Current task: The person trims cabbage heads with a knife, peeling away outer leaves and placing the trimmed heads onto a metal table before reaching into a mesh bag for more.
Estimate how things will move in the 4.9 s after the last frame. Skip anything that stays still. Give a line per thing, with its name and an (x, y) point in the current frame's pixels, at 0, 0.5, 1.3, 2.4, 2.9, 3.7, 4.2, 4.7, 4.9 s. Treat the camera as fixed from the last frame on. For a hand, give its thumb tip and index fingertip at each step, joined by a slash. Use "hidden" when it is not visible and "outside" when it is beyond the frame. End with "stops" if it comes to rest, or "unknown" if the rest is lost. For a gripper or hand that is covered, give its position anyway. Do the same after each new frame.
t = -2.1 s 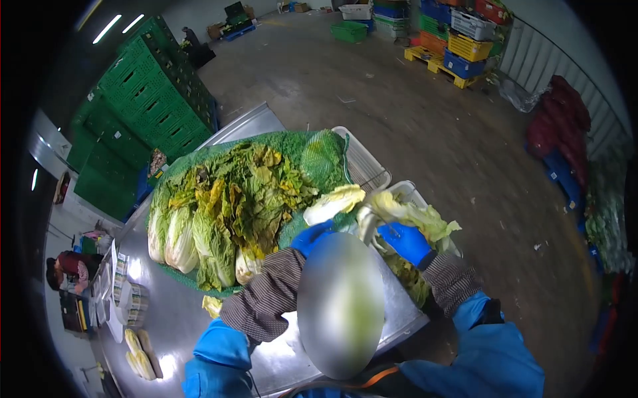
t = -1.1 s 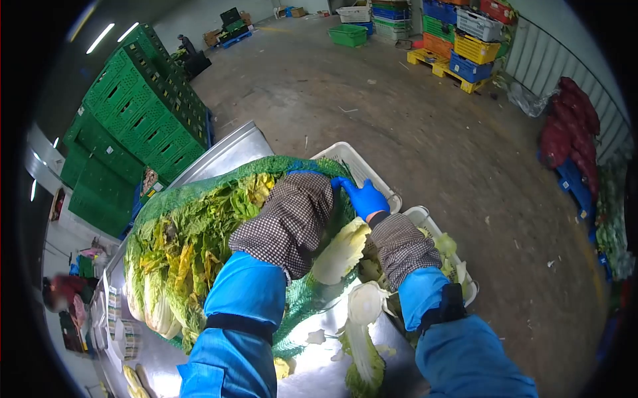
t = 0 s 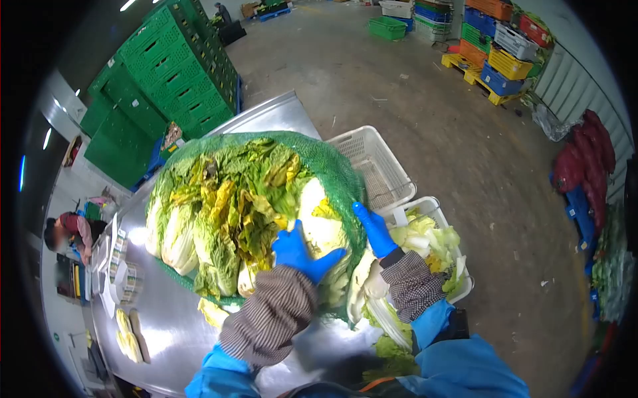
curved trimming knife: (345, 216) (330, 234) (324, 328) (300, 335) (269, 352) (272, 351) (274, 350) (266, 360) (257, 352)
large pale napa cabbage: (323, 234) (302, 276) (243, 352) (245, 374) (240, 365) (237, 375) (241, 389) (237, 385) (235, 387)
left hand: (340, 256)/(298, 223) (302, 271)/(278, 260) (253, 365)/(227, 327) (254, 383)/(232, 342) (246, 376)/(228, 339) (253, 382)/(233, 350) (250, 389)/(228, 361) (246, 377)/(232, 345) (237, 374)/(222, 344)
right hand: (355, 206)/(347, 206) (323, 244)/(335, 244) (319, 342)/(330, 336) (309, 355)/(311, 338) (277, 362)/(281, 360) (291, 348)/(296, 344) (284, 367)/(291, 358) (261, 373)/(273, 363) (253, 365)/(265, 353)

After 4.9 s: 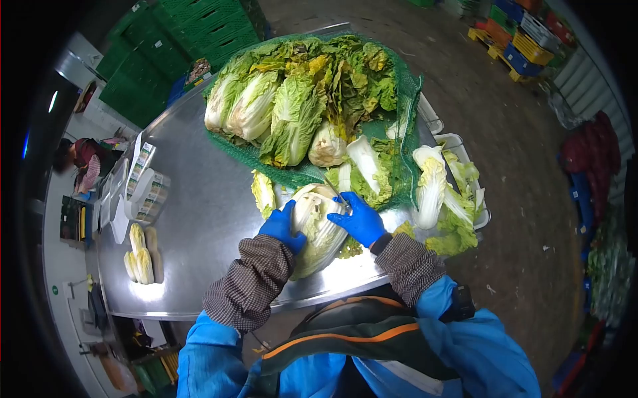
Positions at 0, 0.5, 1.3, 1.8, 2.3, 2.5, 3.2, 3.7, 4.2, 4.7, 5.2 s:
curved trimming knife: (335, 200) (357, 207) (355, 207) (353, 207) (342, 204) (337, 202) (314, 196) (337, 187) (403, 159) (326, 176) (311, 182)
large pale napa cabbage: (317, 229) (321, 231) (317, 227) (324, 223) (294, 223) (281, 222) (289, 218) (297, 219) (257, 219) (298, 227) (304, 243)
pile of outer cabbage leaves: hidden hidden (339, 271) (339, 271) (344, 245) (345, 234) (311, 228) stops
left hand: (302, 237)/(289, 203) (318, 236)/(296, 204) (313, 216)/(295, 196) (338, 228)/(307, 188) (291, 208)/(284, 195) (285, 227)/(254, 190) (305, 239)/(259, 192) (313, 232)/(265, 191) (218, 213)/(245, 186) (270, 217)/(286, 196) (274, 234)/(300, 209)
right hand: (330, 216)/(341, 205) (352, 235)/(359, 221) (327, 219)/(335, 205) (348, 228)/(352, 218) (383, 225)/(388, 213) (373, 208)/(381, 184) (312, 237)/(317, 189) (333, 211)/(332, 175) (383, 182)/(388, 149) (319, 208)/(317, 183) (319, 219)/(306, 185)

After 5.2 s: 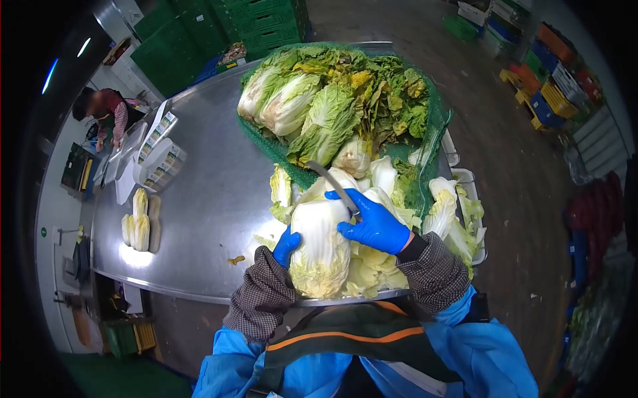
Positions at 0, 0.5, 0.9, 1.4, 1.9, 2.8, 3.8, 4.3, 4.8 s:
curved trimming knife: (340, 191) (334, 191) (330, 192) (327, 194) (323, 197) (313, 204) (320, 202) (324, 186) (323, 189)
large pale napa cabbage: (320, 246) (298, 226) (308, 222) (282, 229) (307, 231) (281, 239) (280, 243) (307, 213) (303, 215)
left hand: (296, 232)/(320, 213) (282, 220)/(288, 191) (324, 241)/(291, 195) (244, 205)/(283, 189) (304, 230)/(289, 201) (287, 238)/(263, 207) (254, 219)/(283, 210) (238, 199)/(279, 190) (272, 203)/(298, 194)
right hand: (340, 227)/(334, 193) (350, 205)/(366, 165) (325, 225)/(329, 193) (343, 214)/(356, 171) (313, 231)/(324, 199) (301, 231)/(305, 211) (316, 225)/(319, 209) (319, 201)/(318, 192) (324, 205)/(316, 196)

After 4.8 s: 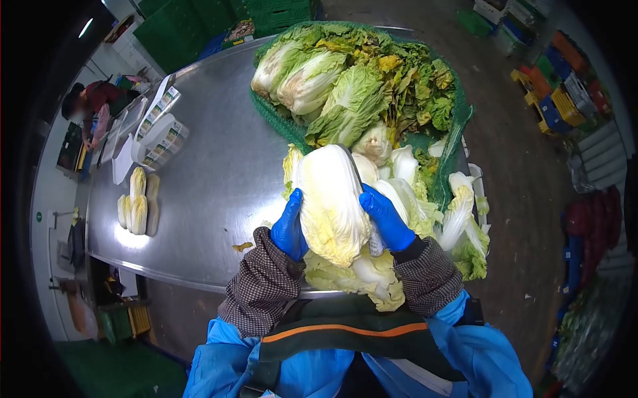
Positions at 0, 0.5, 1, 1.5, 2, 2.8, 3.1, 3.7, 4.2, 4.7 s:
curved trimming knife: (357, 177) (364, 168) (363, 172) (369, 179) (379, 181) (383, 163) (335, 193) (325, 199) (314, 203) (358, 193)
large pale napa cabbage: (332, 204) (334, 198) (340, 204) (346, 218) (337, 231) (322, 238) (316, 215) (309, 211) (303, 214) (311, 215)
left hand: (299, 190)/(325, 180) (301, 188)/(325, 180) (331, 205)/(315, 173) (339, 211)/(322, 181) (320, 211)/(322, 190) (301, 211)/(320, 200) (290, 193)/(319, 186) (288, 196)/(309, 188) (284, 197)/(302, 188) (285, 197)/(298, 183)
right hand: (359, 196)/(346, 183) (355, 195)/(358, 175) (351, 206)/(360, 167) (363, 209)/(363, 179) (373, 211)/(365, 186) (368, 181)/(367, 171) (333, 230)/(346, 204) (331, 236)/(336, 218) (322, 237)/(326, 221) (340, 212)/(353, 175)

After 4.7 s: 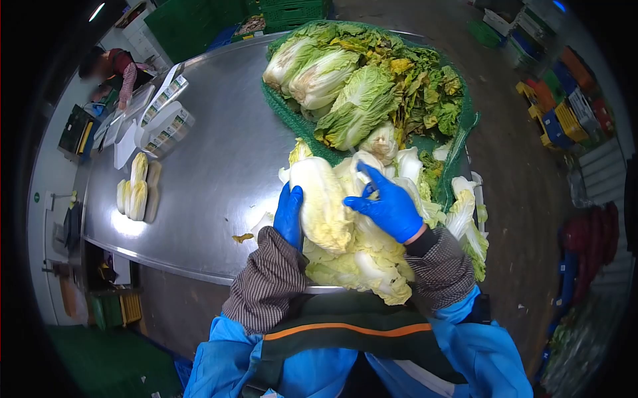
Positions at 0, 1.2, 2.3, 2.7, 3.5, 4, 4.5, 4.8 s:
curved trimming knife: (367, 187) (366, 190) (270, 173) (226, 181) (266, 229) hidden hidden hidden
large pale napa cabbage: (322, 203) (338, 224) (256, 227) (179, 205) (127, 147) stops
pile of outer cabbage leaves: (375, 229) (375, 229) (375, 229) (375, 229) (375, 229) (423, 216) (472, 181) (474, 189)
left hand: (293, 187)/(306, 175) (342, 224)/(331, 187) (224, 209)/(259, 203) (149, 195)/(170, 187) (237, 171)/(243, 166) (402, 227)/(390, 185) (493, 229)/(499, 201) (377, 144)/(376, 142)
right hand: (348, 204)/(362, 170) (357, 222)/(356, 194) (255, 193)/(261, 155) (223, 195)/(222, 193) (263, 248)/(279, 211) (379, 265)/(381, 252) (462, 221)/(468, 211) (492, 194)/(495, 192)

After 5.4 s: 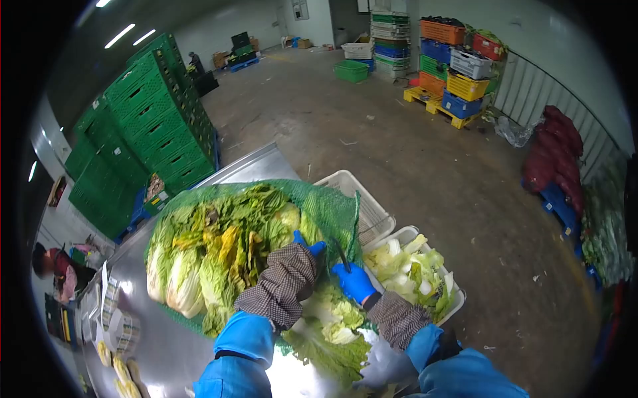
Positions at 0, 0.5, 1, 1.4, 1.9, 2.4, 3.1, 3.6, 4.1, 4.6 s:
curved trimming knife: (344, 260) (362, 268) (330, 354) (309, 364) (300, 361) (297, 354) (305, 372) (312, 387) (343, 372) hidden
small green napa cabbage: (313, 244) (312, 269) (270, 392) (273, 389) (274, 386) (271, 393) outside outside (266, 392) outside
left hand: (323, 245)/(299, 237) (310, 258)/(295, 252) outside/(249, 373) (282, 397)/(253, 368) (281, 394)/(254, 367) (272, 396)/(253, 376) (271, 391)/(268, 386) (273, 397)/(250, 375) (266, 389)/(270, 373) outside/(233, 383)
right hand: (337, 267)/(337, 271) (356, 280)/(353, 276) (330, 370)/(321, 362) (313, 373)/(314, 375) (310, 371)/(311, 370) (314, 364)/(317, 361) (287, 381)/(299, 367) outside outside/(336, 389) outside/(249, 386)

